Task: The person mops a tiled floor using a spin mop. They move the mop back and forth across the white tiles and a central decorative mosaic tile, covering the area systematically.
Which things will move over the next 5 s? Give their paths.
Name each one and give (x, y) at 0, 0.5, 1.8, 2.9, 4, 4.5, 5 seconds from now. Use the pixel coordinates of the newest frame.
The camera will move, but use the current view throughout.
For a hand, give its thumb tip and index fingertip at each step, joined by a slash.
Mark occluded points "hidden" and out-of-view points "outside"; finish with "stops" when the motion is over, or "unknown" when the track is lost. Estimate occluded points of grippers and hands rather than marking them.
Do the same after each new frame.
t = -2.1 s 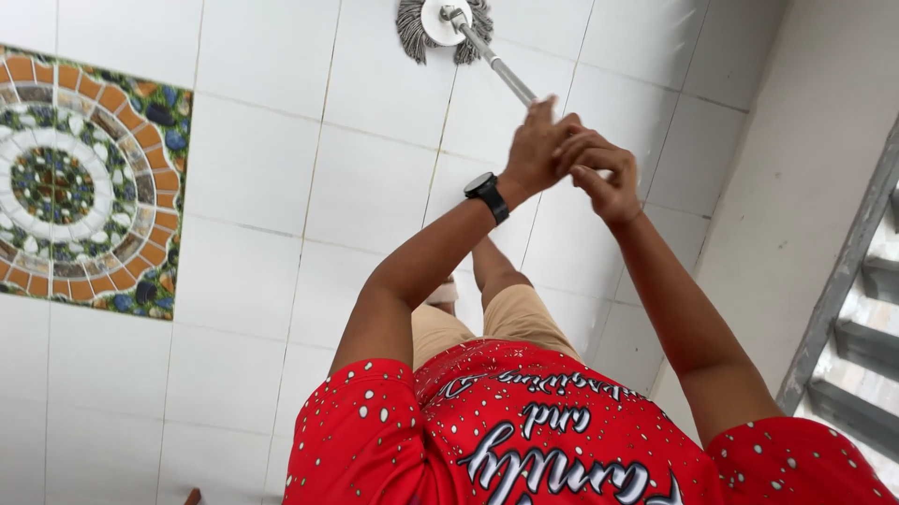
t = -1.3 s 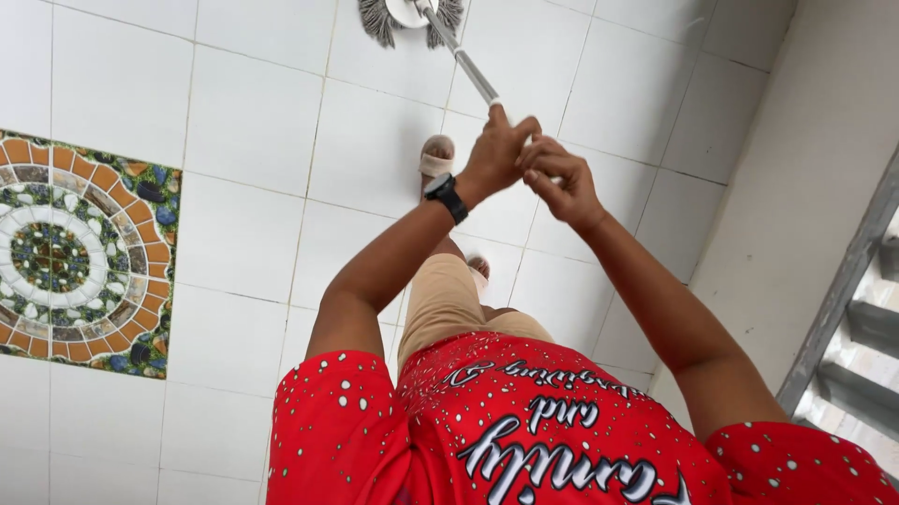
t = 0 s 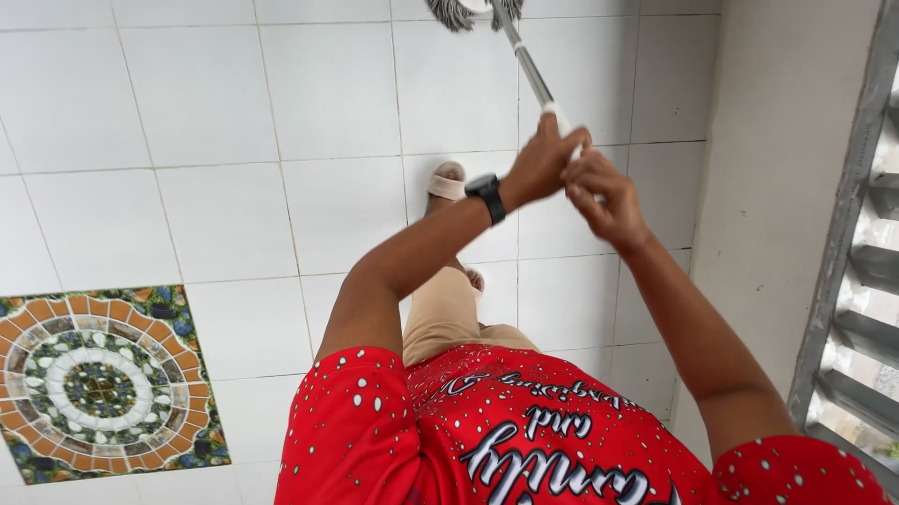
spin mop with metal handle: (521, 50) outside outside (735, 66) (600, 375) (508, 215) (447, 279)
left hand: (582, 162)/(584, 146) outside (832, 12)/(835, 7) (694, 148)/(692, 154) (672, 402)/(679, 387) (546, 244)/(552, 228) (531, 331)/(529, 331)
right hand: (568, 181)/(570, 200) outside (867, 6)/(851, 18) (682, 176)/(678, 182) (710, 485)/(675, 470) (556, 303)/(546, 302) (524, 395)/(521, 393)

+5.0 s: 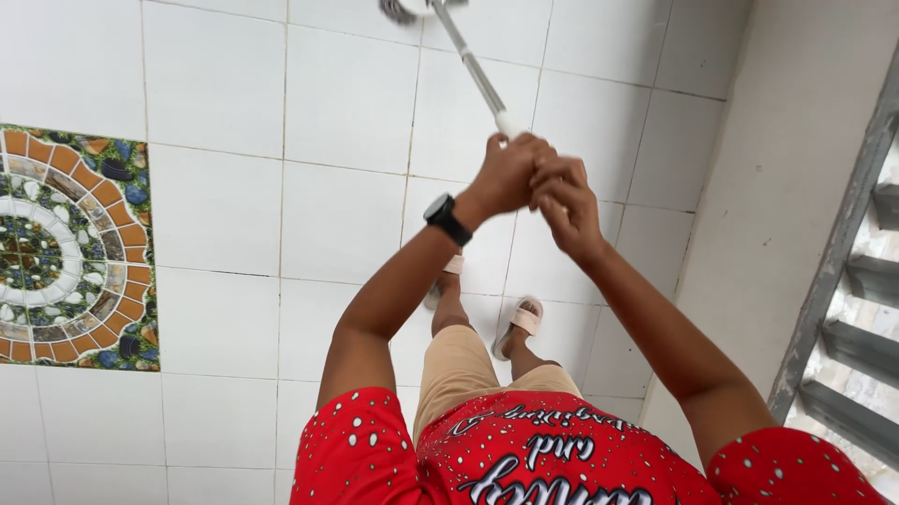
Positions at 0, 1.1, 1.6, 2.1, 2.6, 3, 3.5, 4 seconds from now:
spin mop with metal handle: (468, 58) (431, 235) (377, 200) (273, 141) (231, 260) (188, 206) (166, 246) (212, 355)
left hand: (543, 178)/(542, 174) (532, 261)/(517, 255) (493, 234)/(490, 218) (366, 185)/(368, 175) (371, 280)/(365, 274) (274, 213)/(270, 209) (291, 251)/(285, 246) (348, 351)/(340, 343)
right hand: (540, 191)/(532, 206) (522, 327)/(523, 321) (481, 294)/(480, 303) (331, 231)/(347, 244) (330, 353)/(354, 360) (225, 278)/(252, 286) (235, 324)/(264, 328) (311, 421)/(336, 425)

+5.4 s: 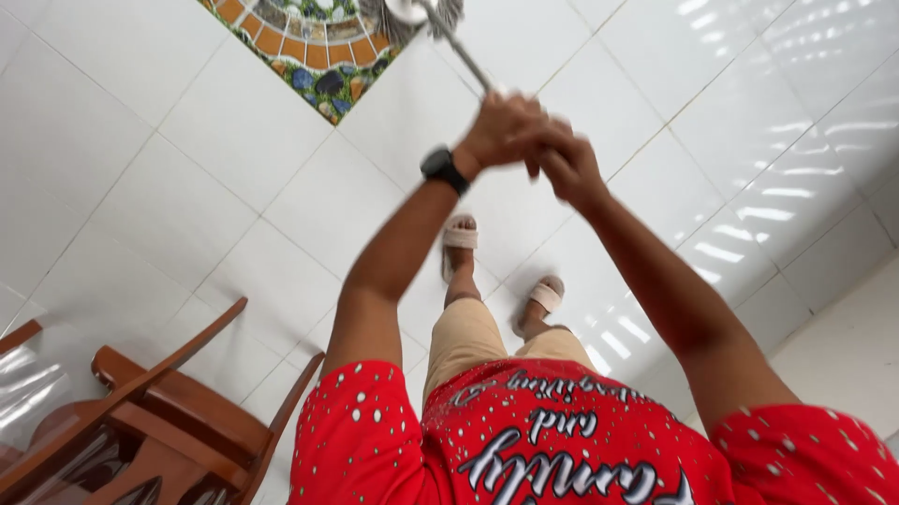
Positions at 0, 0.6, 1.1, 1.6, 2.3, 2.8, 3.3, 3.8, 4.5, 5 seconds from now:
spin mop with metal handle: (459, 49) (458, 165) (381, 60) outside outside outside outside outside outside outside
left hand: (536, 149)/(535, 134) (528, 256)/(529, 243) (465, 176)/(467, 159) (374, 72)/(367, 73) (328, 34)/(323, 16) outside (319, 165)/(321, 160) (387, 70)/(418, 66) (377, 8)/outside outside
right hand: (536, 150)/(513, 156) (529, 282)/(505, 280) (447, 187)/(419, 190) (323, 75)/(299, 70) outside outside (239, 152)/(213, 122) outside outside outside

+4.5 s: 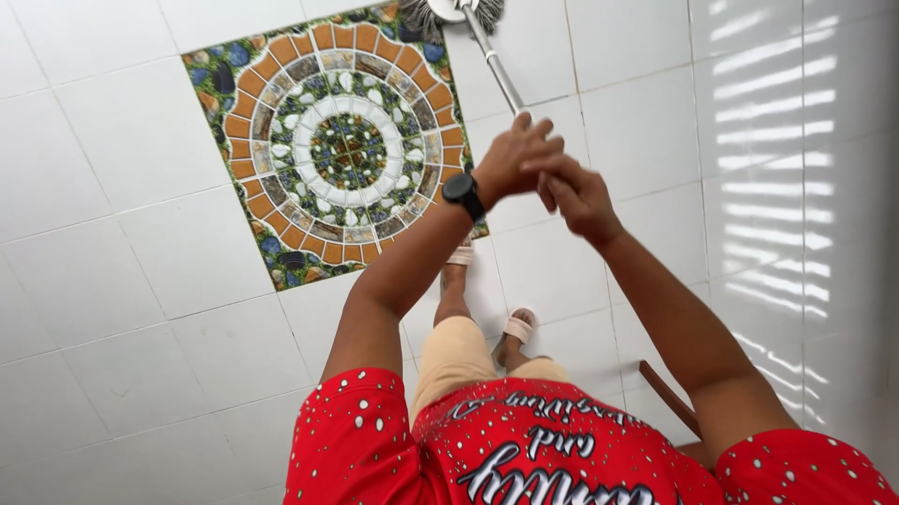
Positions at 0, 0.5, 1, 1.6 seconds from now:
spin mop with metal handle: (492, 58) (479, 103) (480, 267) (461, 194)
left hand: (549, 157)/(556, 140) (515, 158)/(507, 155) (530, 322)/(526, 316) (491, 234)/(486, 234)
right hand: (551, 170)/(533, 172) (501, 188)/(474, 180) (532, 381)/(507, 378) (471, 277)/(453, 266)

